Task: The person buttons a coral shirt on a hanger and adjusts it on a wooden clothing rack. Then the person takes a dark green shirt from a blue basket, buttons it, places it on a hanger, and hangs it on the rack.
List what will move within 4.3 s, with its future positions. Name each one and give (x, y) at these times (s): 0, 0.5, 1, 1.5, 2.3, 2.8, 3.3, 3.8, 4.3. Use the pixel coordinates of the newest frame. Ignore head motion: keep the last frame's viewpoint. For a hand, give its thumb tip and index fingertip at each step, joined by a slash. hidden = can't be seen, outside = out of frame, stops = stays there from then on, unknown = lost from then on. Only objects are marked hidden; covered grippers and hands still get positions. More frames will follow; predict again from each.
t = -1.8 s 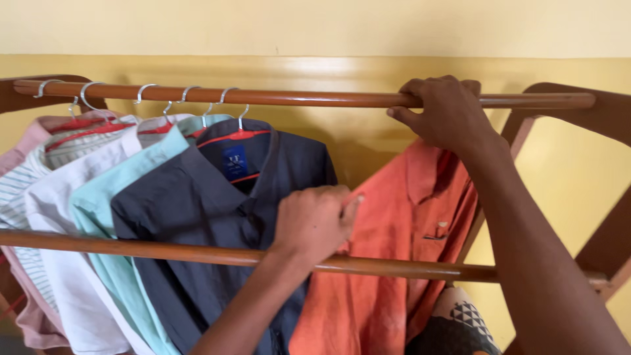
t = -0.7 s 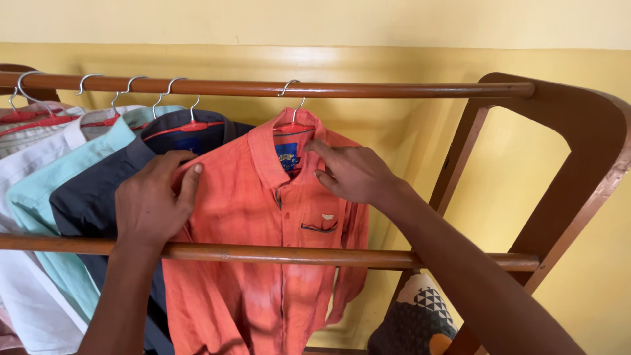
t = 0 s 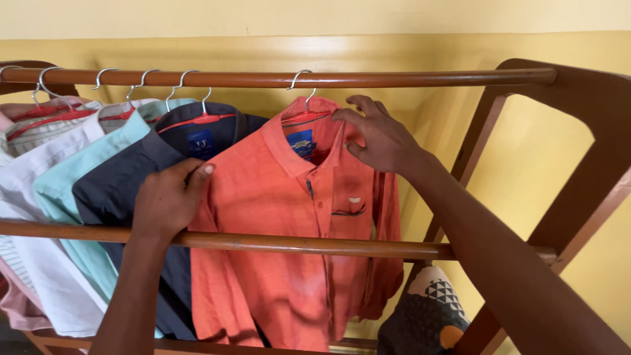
coral shirt on a red hanger: (296, 219) (288, 219) (291, 224) (288, 223) (317, 223) (307, 231) stops
left hand: (209, 167)/(205, 168) (220, 166)/(214, 144) (193, 146)/(189, 144) (187, 144)/(184, 137) (374, 212)/(369, 186) (349, 213)/(350, 184) stops
right hand: (351, 148)/(336, 117) (331, 133)/(341, 100) (393, 174)/(393, 156) (408, 180)/(403, 176) (406, 165)/(398, 159) (417, 173)/(376, 167) (415, 175)/(380, 173) (412, 180)/(376, 174) (403, 175)/(389, 174)

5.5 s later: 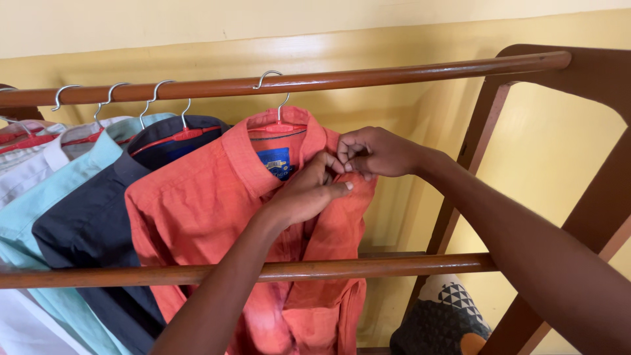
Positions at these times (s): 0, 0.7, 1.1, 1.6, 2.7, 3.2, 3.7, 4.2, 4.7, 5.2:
left hand: (349, 186)/(342, 172) (334, 187)/(333, 189) (331, 185)/(330, 194) (337, 191)/(338, 188) (338, 194)/(336, 194) (331, 189)/(328, 186) (329, 191)/(319, 192) (330, 196)/(317, 201) (313, 206)/(303, 205) (310, 178)/(305, 183)
right hand: (346, 166)/(348, 168) (346, 169)/(352, 169) (336, 184)/(340, 191) (369, 145)/(369, 145) (336, 180)/(326, 174) (352, 156)/(364, 151) (339, 183)/(328, 164) (346, 175)/(354, 166) (384, 126)/(389, 122) (359, 159)/(353, 153)

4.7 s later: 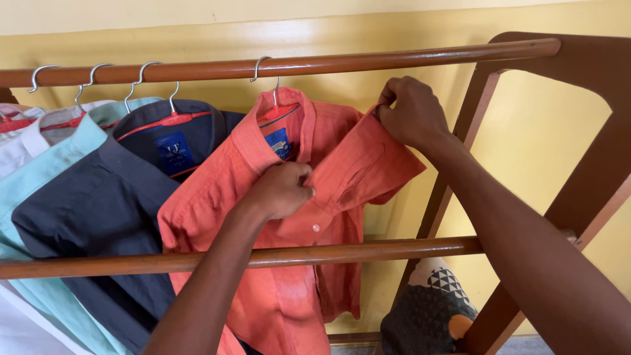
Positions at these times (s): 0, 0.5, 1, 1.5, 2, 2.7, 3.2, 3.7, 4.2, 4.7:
coral shirt on a red hanger: (276, 232) (272, 235) (270, 232) (271, 233) (274, 229) (275, 238) (276, 233) (279, 228) (282, 226) (274, 215)
left hand: (311, 192)/(301, 191) (308, 163)/(303, 168) (308, 164)/(316, 158) (295, 164)/(313, 150) (302, 151)/(318, 141) (321, 177)/(311, 176) (325, 183)/(324, 153) (314, 185)/(298, 188) (308, 179)/(305, 181) (282, 162)/(279, 156)
right hand: (382, 109)/(387, 105) (358, 143)/(351, 137) (334, 164)/(333, 161) (322, 174)/(307, 144) (324, 215)/(294, 149) (366, 102)/(357, 99) (364, 105)/(342, 99) (369, 107)/(373, 107) (381, 94)/(394, 76) (349, 106)/(356, 109)

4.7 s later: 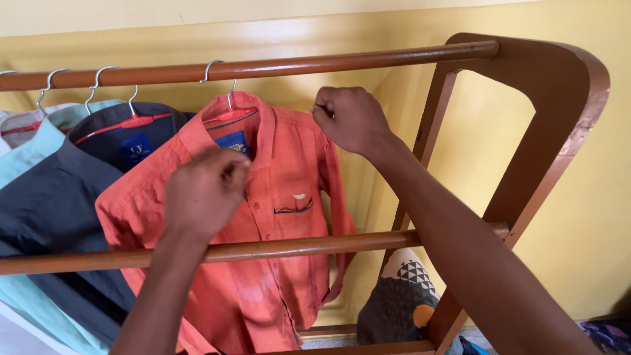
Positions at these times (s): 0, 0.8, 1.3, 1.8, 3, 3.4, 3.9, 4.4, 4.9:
left hand: (244, 166)/(242, 160) (144, 210)/(147, 202) (141, 216)/(140, 230) (155, 231)/(153, 246) (130, 238)/(137, 254) (134, 235)/(138, 248) (143, 254)/(142, 234) (182, 272)/(166, 244) (227, 295)/(225, 273)
right hand: (316, 109)/(324, 112) (318, 192)/(327, 174) (328, 183)/(334, 167) (330, 205)/(343, 202) (333, 240)/(338, 238) (336, 242)/(341, 234) (353, 221)/(357, 213) (341, 257)/(351, 239) (321, 293)/(328, 271)

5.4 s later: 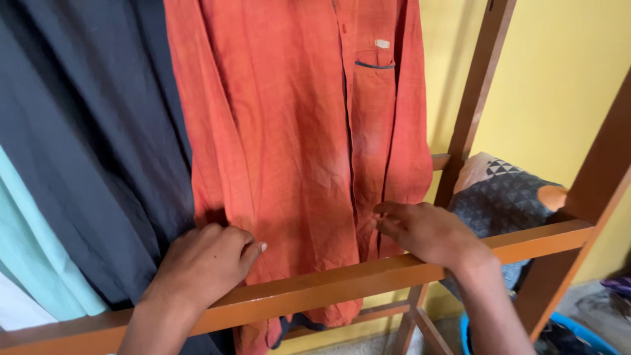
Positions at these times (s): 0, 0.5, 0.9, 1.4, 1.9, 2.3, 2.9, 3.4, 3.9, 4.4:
coral shirt on a red hanger: (301, 128) (294, 151) (287, 149) (281, 136) (280, 250) stops
dark green shirt: hidden hidden hidden hidden hidden hidden outside outside outside (526, 336)
left hand: (259, 243)/(240, 255) (259, 242)/(232, 253) (244, 238)/(225, 242) (226, 229)/(212, 237) (200, 268)/(181, 282) (233, 339)/(182, 306) (272, 341)/(258, 317) outside/(386, 350) outside/(387, 336) outside/(385, 329)
right hand: (375, 222)/(376, 210) (367, 218)/(382, 214) (366, 217)/(383, 211) (377, 208)/(385, 203) (412, 254)/(418, 241) (387, 306)/(428, 241) (409, 350)/(413, 321) outside outside/(484, 348) (466, 313)/(476, 290)

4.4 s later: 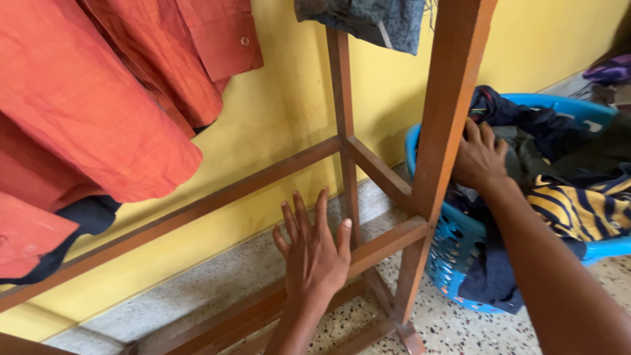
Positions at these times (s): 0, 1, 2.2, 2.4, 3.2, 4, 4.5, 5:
dark green shirt: (527, 158) (568, 72) outside outside hidden hidden hidden hidden
left hand: (345, 221)/(319, 189) (286, 248)/(256, 210) outside outside unknown
right hand: (443, 155)/(453, 120) outside unknown

